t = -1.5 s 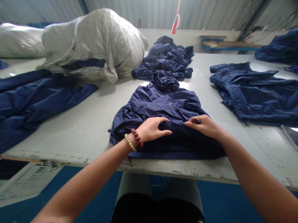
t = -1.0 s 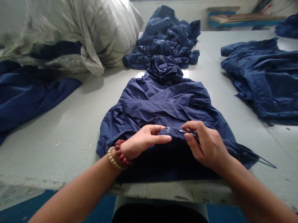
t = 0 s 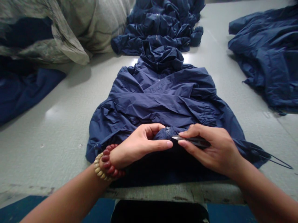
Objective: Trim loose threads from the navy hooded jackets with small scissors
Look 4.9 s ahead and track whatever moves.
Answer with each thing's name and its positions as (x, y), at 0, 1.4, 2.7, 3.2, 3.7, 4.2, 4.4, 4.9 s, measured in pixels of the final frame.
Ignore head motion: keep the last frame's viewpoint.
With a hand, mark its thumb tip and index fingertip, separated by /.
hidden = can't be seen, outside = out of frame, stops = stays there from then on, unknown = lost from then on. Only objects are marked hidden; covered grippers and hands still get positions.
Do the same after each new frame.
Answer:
navy hooded zip jacket: (165, 113) (167, 119) (167, 127) (168, 124) (166, 122) (160, 134) stops
small thread snips: (190, 141) (191, 144) (208, 131) (200, 142) (204, 139) outside outside outside
left hand: (176, 148)/(171, 140) (182, 156)/(173, 145) (180, 165)/(174, 152) (173, 156)/(172, 147) (177, 154)/(176, 142) outside outside outside
right hand: (181, 142)/(182, 140) (178, 143)/(178, 142) (198, 135)/(179, 126) (176, 149)/(174, 139) (187, 138)/(190, 142) outside outside outside

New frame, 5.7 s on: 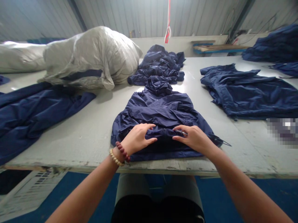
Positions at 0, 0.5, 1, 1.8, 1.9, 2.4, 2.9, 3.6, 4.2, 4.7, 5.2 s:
navy hooded zip jacket: (162, 121) (158, 120) (158, 120) (158, 120) (158, 120) (155, 116) (152, 108) (151, 105) (159, 107) (161, 107) (159, 108)
small thread snips: (182, 133) (194, 172) (185, 157) (191, 136) (197, 125) (190, 110) (169, 114) (170, 118) (169, 111) (168, 113) hidden
left hand: (155, 138)/(156, 129) (140, 149)/(143, 140) (144, 156)/(140, 140) (142, 146)/(137, 129) (143, 147)/(138, 130) (167, 132)/(168, 123) (161, 116)/(164, 121) (155, 113)/(157, 115) (151, 114)/(153, 113) (147, 110)/(156, 116) (148, 112)/(157, 125)
right hand: (174, 138)/(175, 131) (183, 171)/(185, 173) (179, 155)/(182, 155) (182, 133)/(184, 135) (188, 124)/(190, 125) (181, 111)/(186, 114) (160, 117)/(163, 118) (166, 118)/(165, 117) (164, 113)/(164, 115) (167, 111)/(168, 119) unknown

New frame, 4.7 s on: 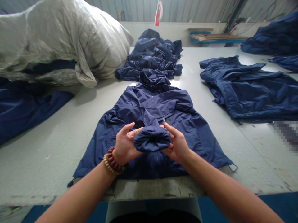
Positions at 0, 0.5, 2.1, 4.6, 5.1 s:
navy hooded zip jacket: (155, 123) (152, 124) (151, 126) (136, 130) (148, 125)
small thread snips: (166, 126) hidden (165, 122) (196, 96) (206, 101)
left hand: (136, 122)/(149, 130) (137, 128)/(150, 147) (124, 124)/(164, 134) (101, 128)/(95, 119) (115, 124)/(112, 111)

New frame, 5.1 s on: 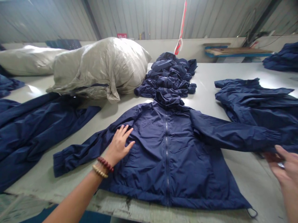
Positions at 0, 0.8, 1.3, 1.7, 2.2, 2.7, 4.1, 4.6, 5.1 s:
navy hooded zip jacket: (165, 151) (166, 149) (170, 148) (171, 147) (170, 145) (174, 143) (172, 143) (168, 145) (168, 146)
small thread snips: (221, 133) (241, 145) (253, 145) (245, 144) (240, 143) (251, 147) (256, 150) (235, 146) (229, 154)
left hand: (133, 142)/(131, 129) (202, 144)/(197, 137) (217, 135)/(216, 137) (214, 135)/(218, 137) (212, 136)/(216, 138) (209, 130)/(214, 139) (227, 142)/(222, 142) (206, 151)/(207, 150) (206, 150)/(207, 151)

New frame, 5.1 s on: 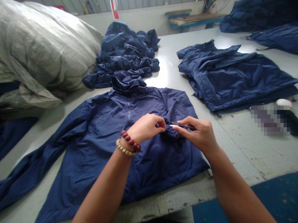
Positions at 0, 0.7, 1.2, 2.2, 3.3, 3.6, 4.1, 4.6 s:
navy hooded zip jacket: (130, 138) (130, 137) (130, 137) (128, 138) (128, 138) (128, 138) (128, 146) (126, 143)
small thread snips: (183, 127) (175, 133) (172, 133) (189, 125) outside outside (184, 126) (180, 136)
left hand: (164, 129)/(166, 131) (163, 128)/(165, 131) (164, 129)/(165, 131) (180, 128)/(178, 128) outside (198, 159)/(207, 158) (163, 131)/(166, 127) (161, 111)/(160, 109)
right hand: (174, 129)/(179, 126) (168, 133)/(175, 135) (167, 132)/(174, 137) (180, 127)/(181, 128) outside (264, 221)/(237, 204) (170, 133)/(174, 129) (171, 129)/(174, 131)

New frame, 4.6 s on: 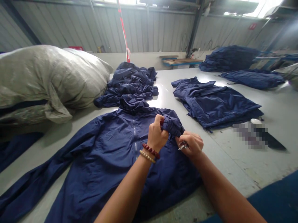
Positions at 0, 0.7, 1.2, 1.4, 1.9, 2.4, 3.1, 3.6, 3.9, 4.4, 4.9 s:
navy hooded zip jacket: (135, 155) (136, 154) (136, 155) (137, 155) (137, 154) (140, 154) stops
small thread snips: (183, 146) (178, 138) (197, 132) (197, 133) (211, 139) (200, 141) (199, 144) (195, 143) (193, 144) (199, 130) (192, 132)
left hand: (167, 125)/(166, 123) (173, 118)/(175, 119) (170, 127)/(169, 118) (174, 125)/(170, 117) (170, 127)/(178, 120) (179, 134)/(188, 128) (183, 136)/(192, 132) (187, 137)/(189, 134) (189, 138)/(188, 135) (186, 130)/(183, 127) (184, 127)/(180, 122)
right hand: (175, 140)/(177, 142) (173, 138)/(175, 133) (190, 126)/(192, 135) (189, 127)/(192, 135) (195, 136)/(198, 133) (186, 135)/(188, 132) (189, 136)/(190, 135) (186, 136)/(186, 135) (184, 137)/(184, 136) (199, 131)/(194, 125) (187, 132)/(189, 131)

